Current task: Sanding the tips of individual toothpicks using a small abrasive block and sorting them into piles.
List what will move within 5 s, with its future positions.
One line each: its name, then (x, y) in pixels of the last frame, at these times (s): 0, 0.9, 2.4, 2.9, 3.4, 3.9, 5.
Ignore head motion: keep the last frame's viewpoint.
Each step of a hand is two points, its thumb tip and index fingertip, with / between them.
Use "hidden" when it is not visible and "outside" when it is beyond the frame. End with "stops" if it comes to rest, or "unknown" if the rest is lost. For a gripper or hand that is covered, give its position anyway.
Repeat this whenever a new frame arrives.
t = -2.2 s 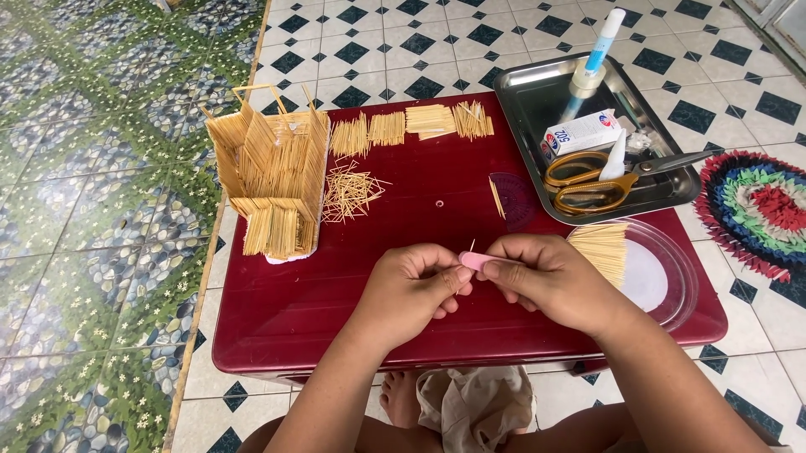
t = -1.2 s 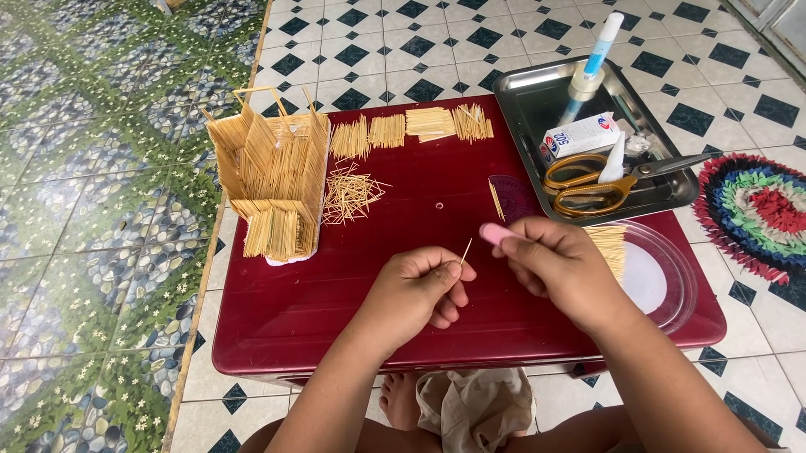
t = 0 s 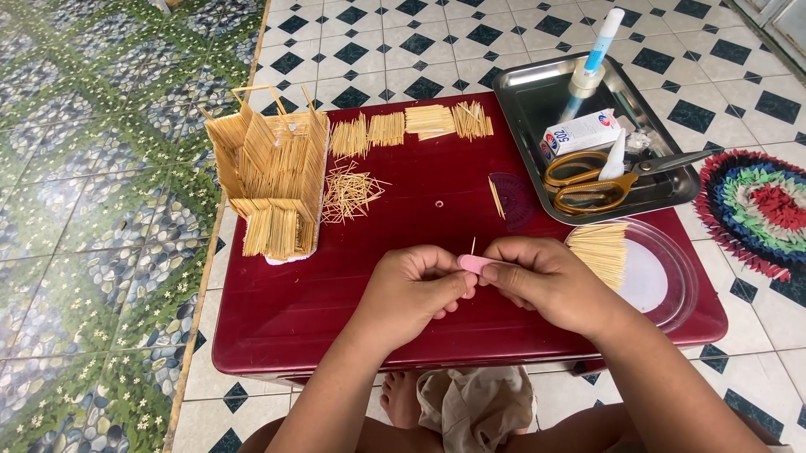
pink abrasive block: (476, 264) (500, 228) (506, 261) (504, 262) stops
wooden toothpick: (474, 250) (463, 267) stops
right hand: (487, 268)/(487, 290) (508, 239)/(497, 255) (473, 312)/(471, 232) (474, 309)/(469, 234) stops

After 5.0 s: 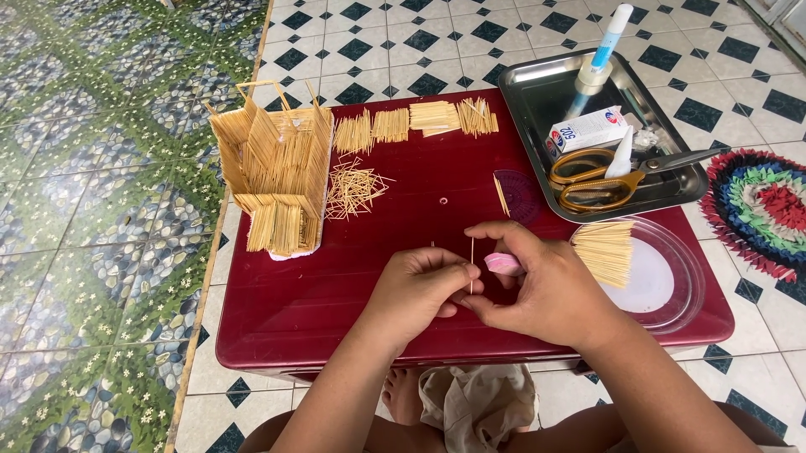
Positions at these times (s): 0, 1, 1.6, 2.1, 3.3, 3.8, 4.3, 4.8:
pink abrasive block: (502, 263) (521, 261) (491, 237) (497, 230) (610, 227) (611, 225) (514, 242) (482, 247)
wooden toothpick: hidden hidden hidden hidden hidden hidden (475, 253) (460, 246)
left hand: (470, 271)/(473, 276) (461, 267)/(468, 262) (439, 246)/(438, 230) (443, 249)/(443, 236) (445, 248)/(444, 236) (440, 247)/(441, 237) (470, 259)/(473, 254) (459, 262)/(460, 255)
right hand: (477, 308)/(471, 236) (494, 260)/(487, 256) (496, 226)/(495, 221) (499, 233)/(495, 221) (614, 259)/(629, 243) (610, 240)/(625, 237) (480, 263)/(482, 263) (495, 248)/(485, 257)

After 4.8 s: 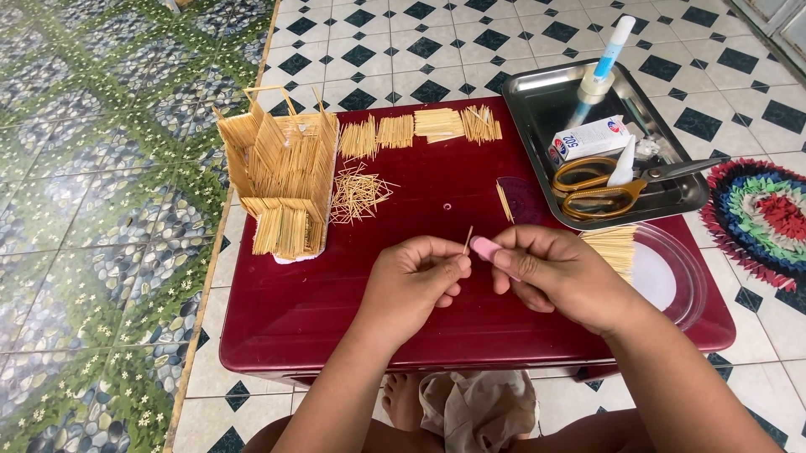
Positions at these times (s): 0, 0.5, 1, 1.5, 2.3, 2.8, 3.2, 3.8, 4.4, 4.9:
pink abrasive block: (487, 249) (505, 224) (501, 222) (488, 230) (496, 237) (477, 258) (497, 229) (502, 221) (501, 225) (526, 232)
wooden toothpick: (465, 248) (468, 255) (470, 259) (463, 256) (468, 261) (470, 248) (477, 264) (473, 262) stops
left hand: (464, 264)/(465, 258) (463, 264)/(467, 269) (461, 262)/(471, 271) (449, 258)/(467, 272) (462, 268)/(466, 270) (468, 275)/(470, 276) (474, 283)/(479, 278) (464, 271)/(476, 278) (458, 267)/(473, 276) (467, 270)/(475, 270)
right hand: (501, 250)/(490, 259) (518, 226)/(508, 242) (513, 225)/(506, 241) (502, 235)/(497, 249) (510, 243)/(496, 250) (495, 255)/(491, 274) (505, 230)/(502, 248) (514, 225)/(508, 245) (512, 226)/(506, 241) (526, 236)/(521, 229)

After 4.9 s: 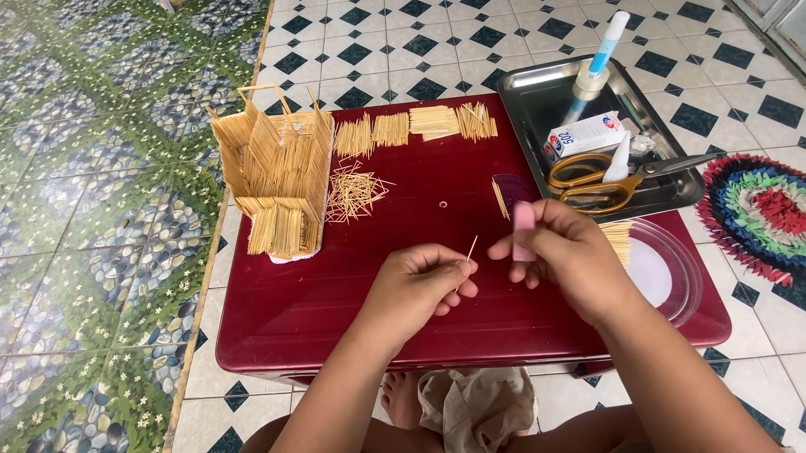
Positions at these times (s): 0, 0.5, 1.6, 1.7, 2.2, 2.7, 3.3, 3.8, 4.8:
pink abrasive block: (523, 230) (509, 262) (505, 267) (505, 268) (503, 269) (502, 267) (503, 267) (510, 267) (426, 208)
wooden toothpick: (466, 264) (468, 260) (471, 266) (471, 266) (470, 266) (467, 266) (465, 267) (461, 259) (397, 207)
left hand: (464, 268)/(473, 268) (470, 264)/(474, 269) (476, 267)/(474, 274) (476, 266)/(473, 273) (473, 268)/(473, 271) (470, 267)/(472, 270) (466, 268)/(471, 271) (461, 263)/(465, 268) (456, 270)/(456, 273)
right hand: (523, 234)/(518, 228) (475, 305)/(473, 226) (473, 309)/(466, 232) (474, 310)/(467, 235) (475, 310)/(469, 237) (477, 310)/(470, 237) (483, 307)/(475, 242) (484, 295)/(480, 246) (423, 218)/(428, 208)

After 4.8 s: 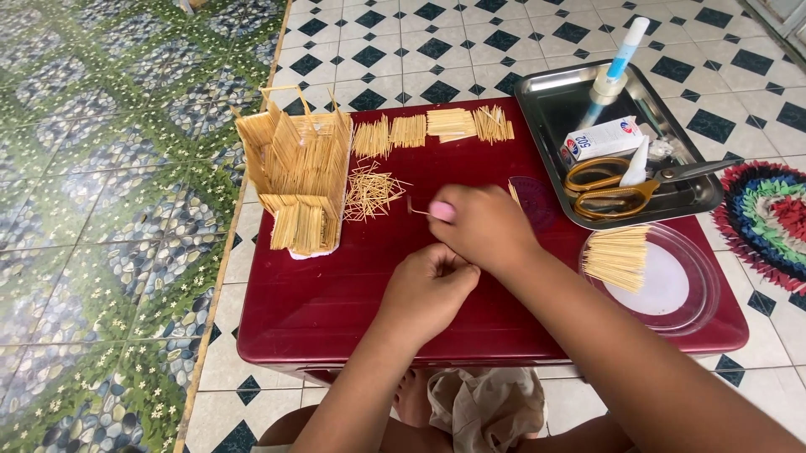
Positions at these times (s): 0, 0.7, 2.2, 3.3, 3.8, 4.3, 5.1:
pink abrasive block: (442, 211) (547, 181) (552, 252) (499, 264) (517, 244) (512, 246) (491, 267)
wooden toothpick: hidden hidden (500, 251) (498, 253) (485, 261) (480, 270) (490, 259)
left hand: (473, 273)/(472, 277) (456, 264)/(461, 269) (496, 267)/(497, 258) (496, 278)/(489, 274) (484, 274)/(483, 275) (476, 276)/(483, 281) (486, 286)/(484, 282)
right hand: (439, 222)/(444, 212) (531, 199)/(525, 190) (512, 270)/(513, 268) (519, 268)/(507, 283) (535, 246)/(521, 265) (530, 245)/(516, 265) (509, 269)/(499, 287)

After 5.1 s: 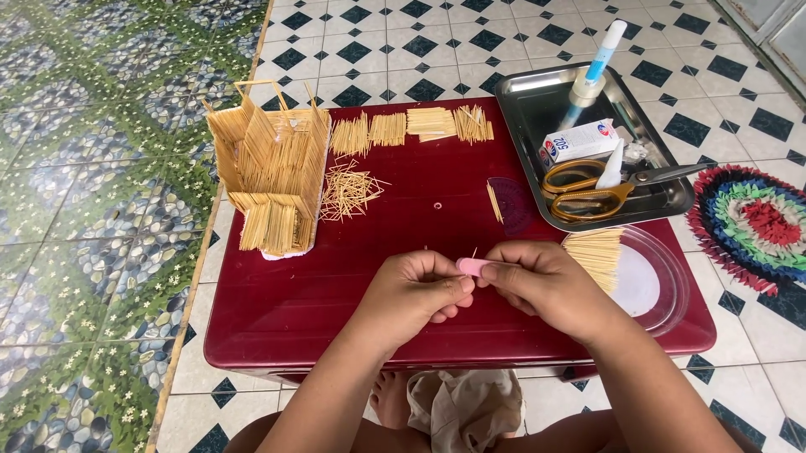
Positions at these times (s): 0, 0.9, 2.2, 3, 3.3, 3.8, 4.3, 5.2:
pink abrasive block: (474, 267) (507, 241) (485, 268) (501, 241) (481, 269) (529, 252) (509, 271) (505, 275)
wooden toothpick: (472, 258) (467, 267) (471, 258) (466, 274) (476, 259) (462, 265) (471, 269) (472, 273)
right hand: (491, 269)/(482, 287) (511, 249)/(495, 256) (493, 276)/(488, 291) (503, 251)/(495, 265) (491, 275)/(489, 292) (503, 278)/(501, 230) (473, 315)/(471, 235) (474, 317)/(472, 244)

